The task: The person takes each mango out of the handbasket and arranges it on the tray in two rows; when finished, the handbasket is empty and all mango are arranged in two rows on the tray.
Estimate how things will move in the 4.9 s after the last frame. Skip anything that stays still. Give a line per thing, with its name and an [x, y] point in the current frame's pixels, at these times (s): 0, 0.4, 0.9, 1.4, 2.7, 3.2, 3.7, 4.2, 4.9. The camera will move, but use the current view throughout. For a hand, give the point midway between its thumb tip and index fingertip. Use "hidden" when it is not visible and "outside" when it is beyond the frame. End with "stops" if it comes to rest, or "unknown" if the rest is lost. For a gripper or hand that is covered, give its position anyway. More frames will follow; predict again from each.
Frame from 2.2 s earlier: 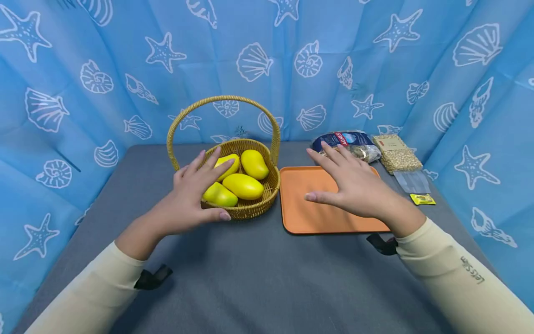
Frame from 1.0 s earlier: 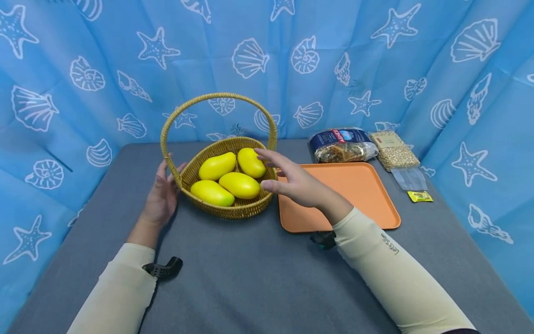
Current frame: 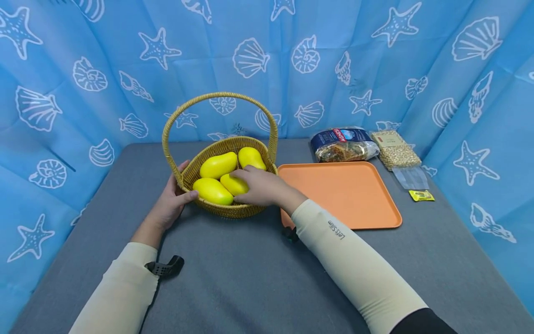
yellow mango: [239, 186] [238, 184] [236, 172] [252, 165] [307, 175] stops
right hand: [236, 186] [242, 183] [243, 171] [261, 167] [315, 173] [318, 171] [317, 175] [318, 174] [325, 163]

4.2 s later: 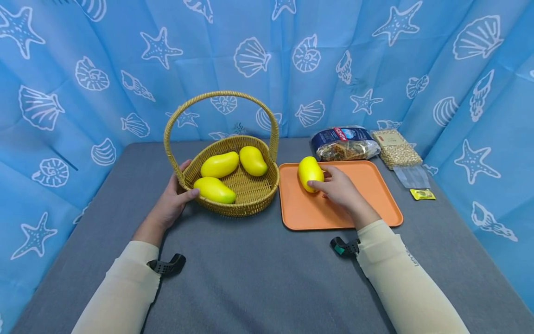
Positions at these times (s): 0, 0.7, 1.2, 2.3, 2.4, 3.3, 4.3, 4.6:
right hand: [319, 173] [326, 161] [326, 146] [268, 168] [261, 168] [217, 174] [223, 191] [222, 191]

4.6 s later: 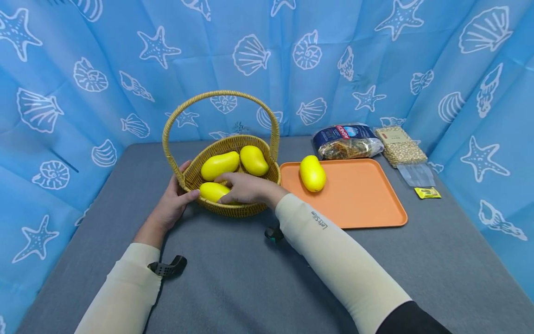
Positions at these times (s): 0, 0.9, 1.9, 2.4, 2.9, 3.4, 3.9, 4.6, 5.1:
yellow mango with green tip: [218, 193] [221, 182] [246, 174] [277, 179] [312, 170] [338, 162] [341, 171] stops
right hand: [222, 192] [223, 178] [255, 167] [287, 172] [323, 162] [349, 153] [352, 162] stops

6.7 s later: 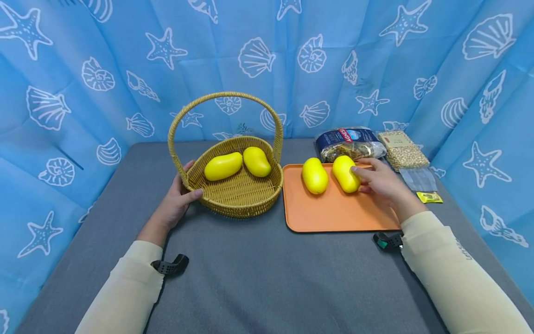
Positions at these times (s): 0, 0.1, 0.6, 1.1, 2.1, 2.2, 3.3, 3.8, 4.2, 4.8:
yellow mango: [257, 161] [257, 161] [257, 161] [257, 161] [257, 161] [257, 161] [249, 162] [243, 167] [238, 169] [234, 164]
right hand: [360, 162] [362, 159] [372, 136] [358, 128] [271, 157] [266, 158] [245, 159] [245, 164] [247, 170] [243, 164]

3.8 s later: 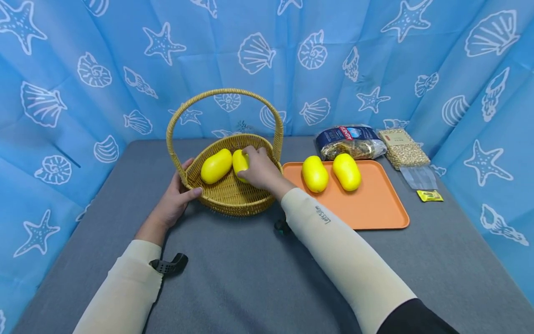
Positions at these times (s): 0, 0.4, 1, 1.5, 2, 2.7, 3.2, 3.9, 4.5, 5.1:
yellow mango: [243, 165] [238, 167] [233, 162] [236, 166] [249, 170] [281, 180] [300, 192] [309, 206] stops
right hand: [245, 162] [246, 168] [242, 162] [246, 167] [257, 170] [289, 181] [306, 192] [315, 203] [315, 202] [317, 198]

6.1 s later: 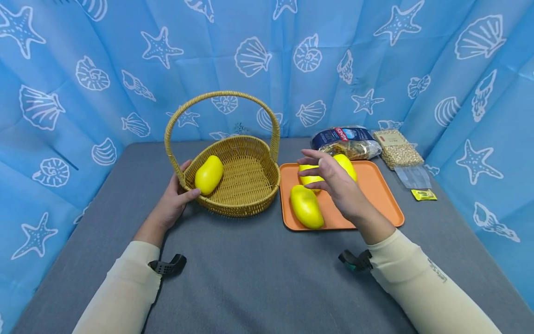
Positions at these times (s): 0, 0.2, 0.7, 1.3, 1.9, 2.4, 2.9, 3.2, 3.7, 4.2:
yellow mango: [209, 174] [209, 174] [209, 174] [209, 174] [209, 174] [207, 179] [211, 190] [215, 193] [216, 184] [223, 171]
right hand: [314, 156] [306, 151] [271, 150] [238, 149] [219, 153] [213, 164] [213, 185] [215, 189] [220, 183] [228, 167]

